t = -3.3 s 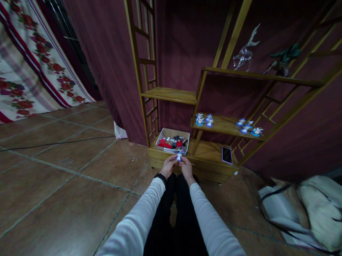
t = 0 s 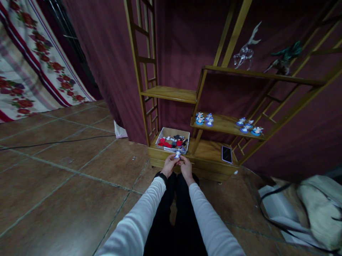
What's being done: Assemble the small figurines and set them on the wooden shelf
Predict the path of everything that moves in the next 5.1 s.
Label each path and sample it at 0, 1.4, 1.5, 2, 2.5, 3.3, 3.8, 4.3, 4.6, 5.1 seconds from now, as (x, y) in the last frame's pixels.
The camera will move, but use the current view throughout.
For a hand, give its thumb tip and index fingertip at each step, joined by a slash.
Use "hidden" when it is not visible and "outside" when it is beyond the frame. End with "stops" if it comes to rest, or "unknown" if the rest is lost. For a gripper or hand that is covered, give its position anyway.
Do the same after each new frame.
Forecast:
left hand: (180, 159)/(177, 156) (173, 158)/(175, 156) stops

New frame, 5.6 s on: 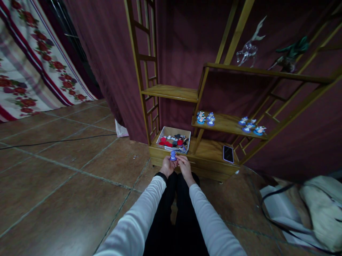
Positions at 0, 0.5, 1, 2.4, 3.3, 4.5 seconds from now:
left hand: (172, 157)/(176, 156) (172, 157)/(175, 156) (173, 157)/(175, 156) (175, 157)/(176, 156) (176, 157)/(176, 156) (180, 159)/(177, 155)

